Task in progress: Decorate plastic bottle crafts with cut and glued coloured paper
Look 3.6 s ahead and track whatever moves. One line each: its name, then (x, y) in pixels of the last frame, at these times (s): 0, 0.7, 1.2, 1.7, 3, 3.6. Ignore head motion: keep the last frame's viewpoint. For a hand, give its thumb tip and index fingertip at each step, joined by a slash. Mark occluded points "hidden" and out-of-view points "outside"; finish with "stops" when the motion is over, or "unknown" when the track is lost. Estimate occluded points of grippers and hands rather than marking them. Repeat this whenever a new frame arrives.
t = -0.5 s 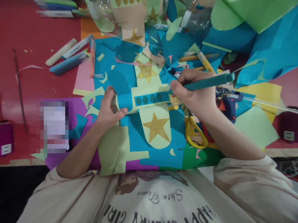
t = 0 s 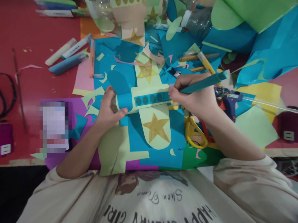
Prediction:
teal marker pen: (199, 85) (205, 81) (201, 85) (202, 83) (204, 83) (202, 84)
left hand: (126, 110)/(121, 100) (127, 111)/(121, 98) (127, 111)/(122, 97) (127, 111)/(120, 96) (126, 110)/(120, 90) (125, 111)/(121, 93)
right hand: (163, 87)/(181, 97) (170, 78)/(185, 92) (164, 84)/(184, 96) (169, 83)/(185, 95) (171, 80)/(186, 94) (166, 85)/(185, 96)

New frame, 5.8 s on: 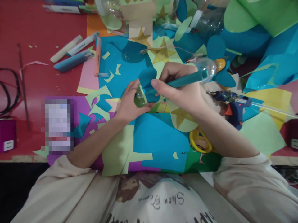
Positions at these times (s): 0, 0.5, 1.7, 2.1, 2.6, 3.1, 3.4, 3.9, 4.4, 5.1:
teal marker pen: (183, 81) (185, 78) (192, 96) (186, 98) (182, 105) (177, 110) (181, 109) (182, 101) (183, 102) (179, 108)
left hand: (154, 104)/(141, 82) (153, 105)/(142, 81) (154, 105)/(142, 86) (153, 104)/(144, 86) (153, 104)/(144, 83) (154, 105)/(144, 86) (155, 106)/(144, 85) (158, 106)/(152, 87) (158, 105)/(152, 89) (157, 104)/(147, 83)
right hand: (146, 83)/(163, 88) (149, 79)/(167, 85) (168, 92)/(171, 92) (164, 94)/(168, 98) (162, 102)/(164, 104) (157, 108)/(161, 111) (160, 106)/(162, 109) (160, 98)/(161, 99) (159, 98)/(161, 103) (159, 104)/(162, 110)

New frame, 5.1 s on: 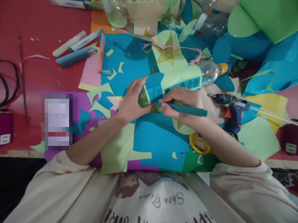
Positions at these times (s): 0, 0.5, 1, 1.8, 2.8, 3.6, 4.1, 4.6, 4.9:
teal marker pen: (181, 108) (180, 100) (185, 103) (190, 108) (183, 108) (190, 107) (197, 104) (185, 109) (187, 108)
left hand: (158, 103)/(149, 83) (159, 104)/(152, 83) (158, 103)/(150, 83) (157, 103)/(147, 84) (157, 104)/(149, 82) (157, 105)/(148, 83) (157, 104)/(145, 88) (154, 108)/(146, 91) (155, 108)/(147, 91)
right hand: (161, 103)/(164, 110) (161, 97)/(161, 96) (165, 97)/(164, 102) (170, 98)/(175, 107) (161, 103)/(160, 105) (168, 100)/(174, 110) (174, 97)/(174, 103) (164, 103)/(163, 106) (164, 103)/(163, 108)

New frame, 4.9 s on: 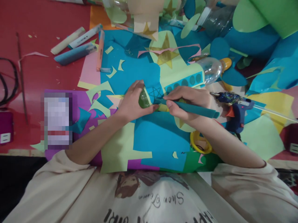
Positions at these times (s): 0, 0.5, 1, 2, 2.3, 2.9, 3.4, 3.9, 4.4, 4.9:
teal marker pen: (189, 107) (188, 107) (193, 103) (191, 103) (192, 101) (193, 101) (196, 100) stops
right hand: (165, 102)/(164, 107) (166, 102)/(166, 107) (167, 98)/(167, 102) (165, 99)/(166, 104) (167, 96)/(166, 101) (168, 95)/(168, 101) (169, 95)/(170, 103) (169, 94)/(171, 102) (170, 95)/(174, 105) (171, 94)/(174, 106)

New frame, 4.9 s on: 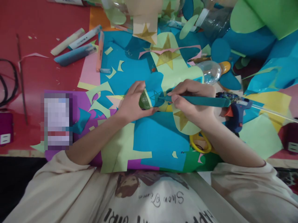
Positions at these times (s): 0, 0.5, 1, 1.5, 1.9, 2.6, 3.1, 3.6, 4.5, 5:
teal marker pen: (196, 100) (191, 101) (191, 101) (191, 101) (187, 101) (194, 103) (194, 102) (196, 100) (182, 108) (181, 107)
left hand: (157, 109)/(148, 94) (158, 109)/(151, 87) (160, 109)/(152, 87) (159, 108)/(150, 91) (159, 109)/(151, 91) (157, 109)/(148, 87) (157, 109)/(149, 89) (156, 109)/(148, 92) (156, 109)/(150, 89) (156, 109)/(150, 89)
right hand: (170, 94)/(173, 106) (165, 94)/(163, 100) (165, 95)/(165, 101) (165, 94)/(165, 100) (163, 96)/(163, 99) (165, 97)/(167, 100) (165, 96)/(168, 99) (168, 94)/(170, 100) (158, 104)/(157, 105) (159, 104)/(158, 106)

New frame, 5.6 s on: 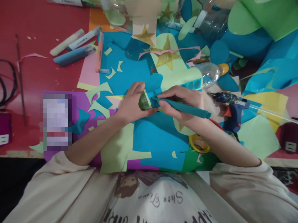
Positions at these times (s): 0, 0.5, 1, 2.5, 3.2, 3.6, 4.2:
teal marker pen: (182, 107) (184, 107) (185, 107) (193, 103) (195, 102) (196, 101) (197, 100)
right hand: (159, 103)/(158, 106) (159, 103)/(159, 105) (159, 103)/(159, 104) (164, 98)/(170, 109) (165, 95)/(170, 106) (166, 96)/(171, 106) (167, 94)/(172, 106)

